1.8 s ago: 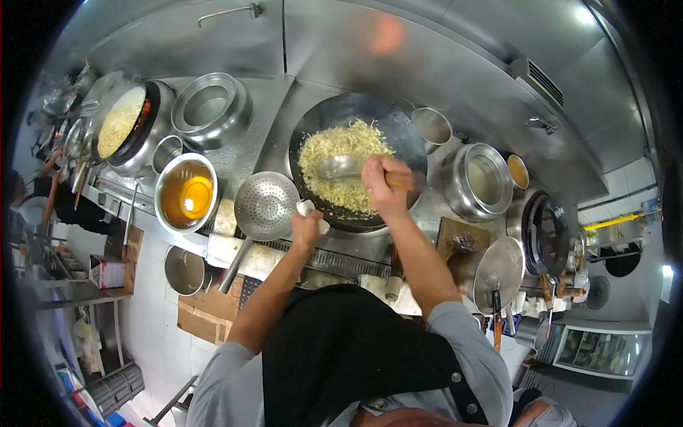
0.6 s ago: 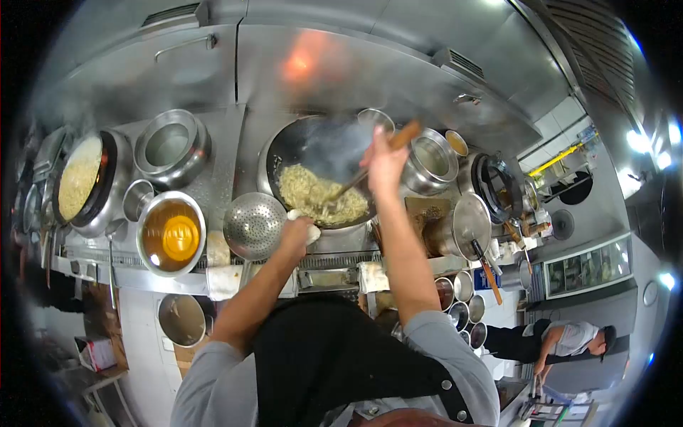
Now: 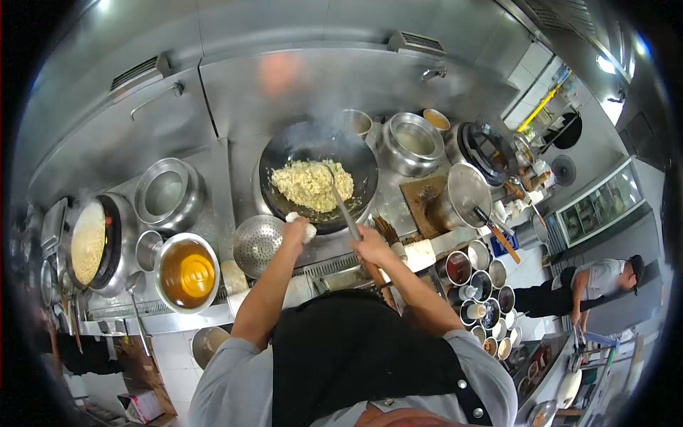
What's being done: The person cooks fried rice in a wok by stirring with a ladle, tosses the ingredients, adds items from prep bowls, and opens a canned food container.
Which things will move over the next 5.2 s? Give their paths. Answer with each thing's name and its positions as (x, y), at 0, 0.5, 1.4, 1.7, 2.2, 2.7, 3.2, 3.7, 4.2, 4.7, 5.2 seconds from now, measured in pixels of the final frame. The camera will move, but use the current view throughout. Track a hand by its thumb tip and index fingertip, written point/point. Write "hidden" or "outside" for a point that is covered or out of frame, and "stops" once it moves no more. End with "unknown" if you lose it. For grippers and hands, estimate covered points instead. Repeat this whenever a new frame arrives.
black wok: (318, 177) (314, 180) (325, 191) (338, 198) (345, 229) (407, 344) outside outside outside outside outside
steel ladle with wooden handle: (349, 221) (375, 224) (367, 212) (392, 219) (402, 298) (414, 414) outside outside outside outside outside
white cloth: (302, 225) (302, 232) (311, 259) (325, 269) (308, 292) (337, 369) outside outside outside outside outside
left hand: (306, 215)/(305, 217) (306, 220)/(306, 221) (315, 247)/(313, 244) (327, 256)/(320, 248) (316, 284)/(314, 286) (346, 369)/(346, 366) outside outside outside outside outside
right hand: (352, 238)/(352, 229) (392, 260)/(396, 234) (381, 249)/(382, 226) (389, 241)/(391, 224) (407, 326)/(403, 311) outside/(407, 424) outside outside outside outside outside

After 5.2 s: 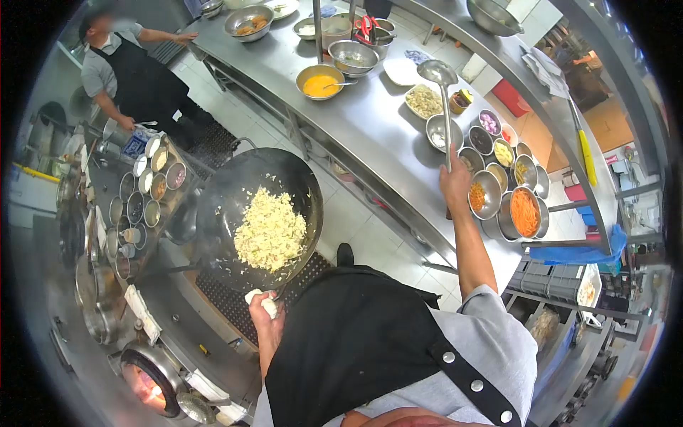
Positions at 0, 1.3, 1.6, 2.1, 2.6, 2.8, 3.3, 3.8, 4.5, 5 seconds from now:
black wok: (259, 220) (249, 271) (258, 284) (285, 211) (287, 166) (268, 179) (255, 204) (255, 209) (257, 208) (235, 222)
steel ladle with wooden handle: (447, 132) (322, 265) (294, 329) (356, 240) (437, 98) (433, 97) (435, 96) (426, 98) (354, 171) (298, 220)
white cloth: (265, 302) (274, 336) (263, 331) (279, 292) (289, 256) (283, 265) (279, 283) (282, 288) (265, 283) (244, 282)
left hand: (264, 292)/(262, 290) (270, 324)/(267, 322) (263, 321)/(261, 322) (278, 280)/(278, 279) (288, 244)/(291, 242) (280, 253)/(280, 253) (276, 272)/(274, 271) (277, 276)/(275, 275) (261, 265)/(259, 268) (244, 274)/(244, 276)
right hand: (445, 166)/(453, 141) (331, 294)/(328, 266) (302, 328)/(303, 327) (384, 257)/(376, 250) (445, 108)/(443, 108) (436, 108)/(435, 107) (436, 111)/(434, 107) (430, 119)/(430, 100) (367, 214)/(367, 182) (312, 246)/(307, 217)

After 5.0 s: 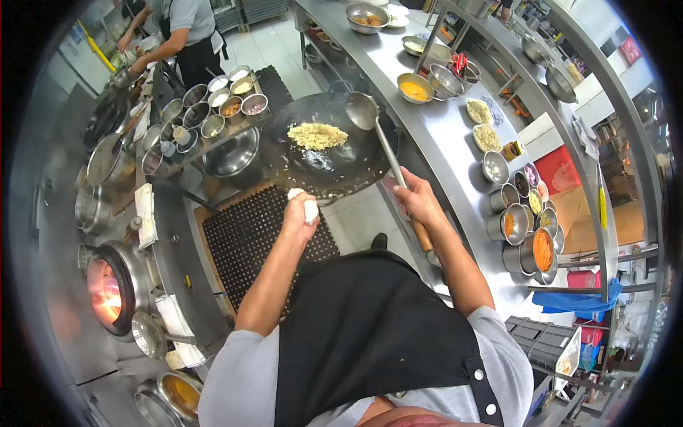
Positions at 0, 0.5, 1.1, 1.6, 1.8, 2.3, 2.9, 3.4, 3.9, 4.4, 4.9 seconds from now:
black wok: (330, 146) (335, 171) (380, 133) (371, 134) (368, 137) (370, 138) (343, 122) (339, 138) (351, 177) (385, 145) (426, 117)
steel ladle with wooden handle: (393, 164) (369, 198) (511, 131) (503, 131) (498, 135) (506, 130) (395, 143) (386, 167) (469, 176) (517, 166) (516, 164)
white cloth: (306, 205) (312, 230) (363, 196) (368, 197) (367, 200) (363, 205) (331, 179) (326, 225) (324, 231) (372, 212) (402, 180)
left hand: (311, 198)/(310, 199) (318, 218)/(313, 218) (366, 186)/(363, 187) (369, 186)/(366, 187) (368, 187)/(364, 189) (365, 191)/(361, 192) (333, 172)/(330, 174) (330, 210)/(327, 206) (330, 220)/(326, 221) (373, 199)/(371, 200) (405, 168)/(403, 167)
right hand: (397, 189)/(399, 167) (380, 206)/(377, 203) (512, 142)/(509, 138) (502, 142)/(502, 133) (497, 147)/(501, 138) (502, 145)/(509, 135) (405, 174)/(404, 155) (394, 194)/(394, 174) (484, 197)/(475, 187) (516, 179)/(517, 170) (514, 183)/(520, 172)

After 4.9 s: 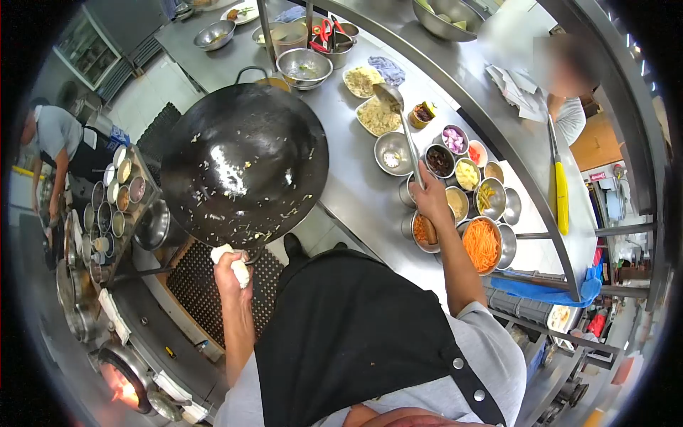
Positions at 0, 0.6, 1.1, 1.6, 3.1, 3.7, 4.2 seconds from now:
black wok: (244, 167) (290, 118) (288, 79) (286, 69) (287, 88) (199, 271) (128, 373)
steel ladle with wooden handle: (412, 152) (342, 168) (289, 152) (303, 127) (448, 133) (220, 268) (130, 298)
white cloth: (236, 266) (238, 193) (216, 135) (221, 124) (296, 164) (216, 354) (153, 404)
left hand: (235, 250)/(234, 247) (244, 181)/(242, 180) (223, 126)/(222, 124) (227, 115)/(226, 113) (294, 150)/(286, 145) (211, 345)/(211, 344) (146, 401)/(150, 403)
right hand: (414, 182)/(423, 160) (361, 218)/(368, 195) (326, 200)/(328, 173) (339, 175)/(341, 150) (467, 160)/(465, 137) (267, 280)/(284, 280) (161, 302)/(168, 300)

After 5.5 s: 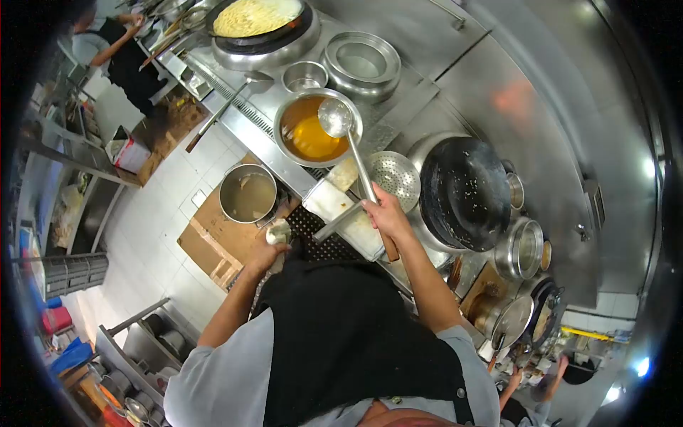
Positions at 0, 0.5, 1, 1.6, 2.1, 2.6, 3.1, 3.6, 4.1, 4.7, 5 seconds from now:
steel ladle with wooden handle: (362, 173) (347, 171) (435, 202) (487, 261) (455, 298) stops
white cloth: (279, 232) (257, 211) (331, 215) (387, 241) (387, 252) (397, 297) (326, 329) (246, 398) (251, 417) outside (248, 415)
left hand: (289, 246)/(283, 231) (268, 221)/(259, 208) (334, 231)/(332, 207) (392, 258)/(387, 240) (391, 266)/(387, 245) (385, 305)/(398, 297) (311, 334)/(325, 330) (235, 392)/(247, 397) (243, 414)/(251, 416) (260, 425)/(269, 426) (238, 413)/(248, 414)
right hand: (365, 201)/(367, 181) (346, 189)/(346, 182) (452, 235)/(442, 220) (485, 284)/(497, 277) (451, 316)/(467, 309) (360, 356)/(358, 357) (252, 388)/(251, 384) (149, 374)/(149, 369) outside outside outside

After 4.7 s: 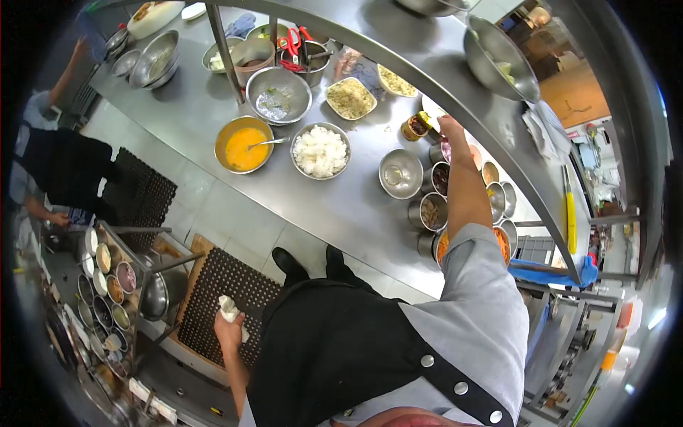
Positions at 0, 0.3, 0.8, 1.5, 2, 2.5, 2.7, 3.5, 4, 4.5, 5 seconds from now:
white cloth: (229, 311) (262, 326) (287, 320) (263, 335) outside outside outside outside outside outside outside
yellow pull-tab food can: (416, 127) (415, 127) (404, 133) (380, 144) (212, 412) outside outside outside outside outside outside
left hand: (242, 313)/(231, 306) (275, 327)/(262, 324) (299, 322)/(284, 318) (266, 328)/(260, 321) outside/(204, 425) outside outside outside outside outside outside
right hand: (437, 115)/(438, 115) (429, 112)/(428, 109) (417, 118)/(418, 117) (397, 137)/(395, 127) (202, 418)/(194, 416) outside outside outside outside outside outside

